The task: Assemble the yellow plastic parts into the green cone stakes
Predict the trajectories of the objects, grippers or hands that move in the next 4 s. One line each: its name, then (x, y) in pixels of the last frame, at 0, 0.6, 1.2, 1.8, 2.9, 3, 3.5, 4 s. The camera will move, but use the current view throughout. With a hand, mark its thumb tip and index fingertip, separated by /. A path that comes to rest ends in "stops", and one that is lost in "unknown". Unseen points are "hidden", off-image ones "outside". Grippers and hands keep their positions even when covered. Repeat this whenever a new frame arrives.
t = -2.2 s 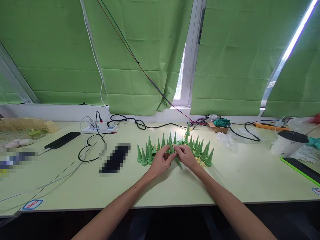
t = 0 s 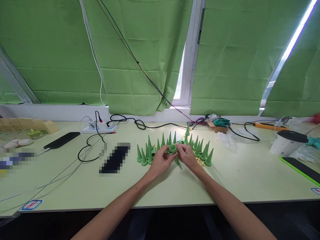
left hand: (177, 154)/(173, 153) (175, 153)/(172, 151) (171, 146)/(173, 154) (174, 148)/(171, 155) (176, 155)/(176, 155) (176, 153)/(176, 151) (172, 146)/(173, 156) (176, 150)/(171, 157)

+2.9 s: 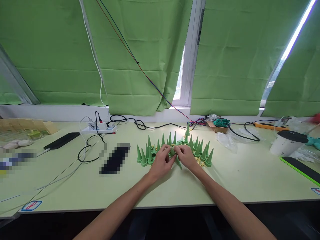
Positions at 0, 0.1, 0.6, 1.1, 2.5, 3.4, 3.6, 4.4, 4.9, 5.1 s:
left hand: (176, 155)/(176, 155) (176, 154)/(176, 151) (172, 146)/(173, 156) (176, 150)/(172, 157) (171, 147)/(173, 158) (174, 149)/(171, 156) (176, 151)/(172, 157) (174, 153)/(176, 152) (173, 147)/(175, 158) (174, 147)/(176, 158)

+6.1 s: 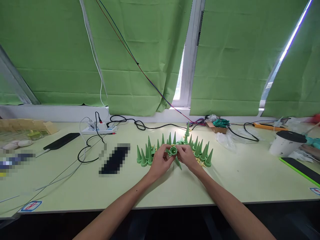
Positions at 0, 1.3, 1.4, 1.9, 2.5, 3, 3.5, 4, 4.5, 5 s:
left hand: (174, 155)/(173, 151) (174, 151)/(172, 156) (174, 151)/(171, 156) (170, 146)/(173, 152) (170, 147)/(171, 157) (171, 148)/(170, 159) (171, 148)/(169, 159) (171, 148)/(169, 158) (171, 148)/(171, 157) (174, 153)/(171, 155)
right hand: (175, 144)/(181, 156) (174, 146)/(180, 156) (174, 145)/(180, 156) (170, 152)/(180, 158) (168, 156)/(178, 162) (168, 157)/(178, 163) (168, 158)/(177, 163) (168, 158)/(177, 163) (167, 158)/(178, 162) (180, 143)/(179, 144)

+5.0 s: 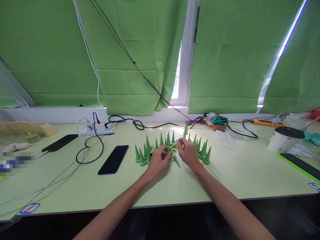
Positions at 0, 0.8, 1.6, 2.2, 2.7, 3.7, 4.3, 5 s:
left hand: (172, 152)/(169, 154) (166, 147)/(166, 147) (165, 149)/(166, 149) (166, 150)/(167, 149) (166, 151)/(168, 150) (166, 149)/(168, 150) (166, 149)/(168, 149) (165, 147)/(166, 147)
right hand: (179, 142)/(177, 143) (182, 149)/(176, 144) (184, 148)/(178, 143) (183, 147)/(178, 143) (183, 148)/(178, 146) (185, 149)/(178, 146) (182, 150)/(178, 147) (180, 150)/(177, 147)

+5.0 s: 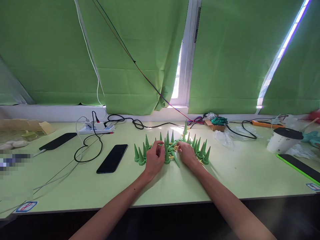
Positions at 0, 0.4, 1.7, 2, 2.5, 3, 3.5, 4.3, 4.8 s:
green plastic cone stake: (167, 157) (167, 157) (167, 157) (167, 157) (167, 157) (164, 150) stops
small yellow plastic part: (177, 147) (176, 144) (168, 147) (170, 144) (174, 141) (173, 146) (172, 147) (169, 148) (169, 149)
left hand: (164, 147)/(165, 146) (165, 147)/(165, 146) (166, 147)/(167, 150) (167, 146)/(166, 148) (172, 157)/(169, 158) (169, 151)/(168, 152) (169, 150)/(168, 151) (170, 151)/(169, 151) (170, 152)/(171, 152)
right hand: (179, 150)/(176, 147) (177, 144)/(174, 143) (170, 148)/(167, 148) (172, 145)/(170, 146) (176, 143)/(174, 142) (175, 144)/(174, 148) (174, 146)/(173, 150) (170, 146)/(175, 154) (170, 146)/(178, 156)

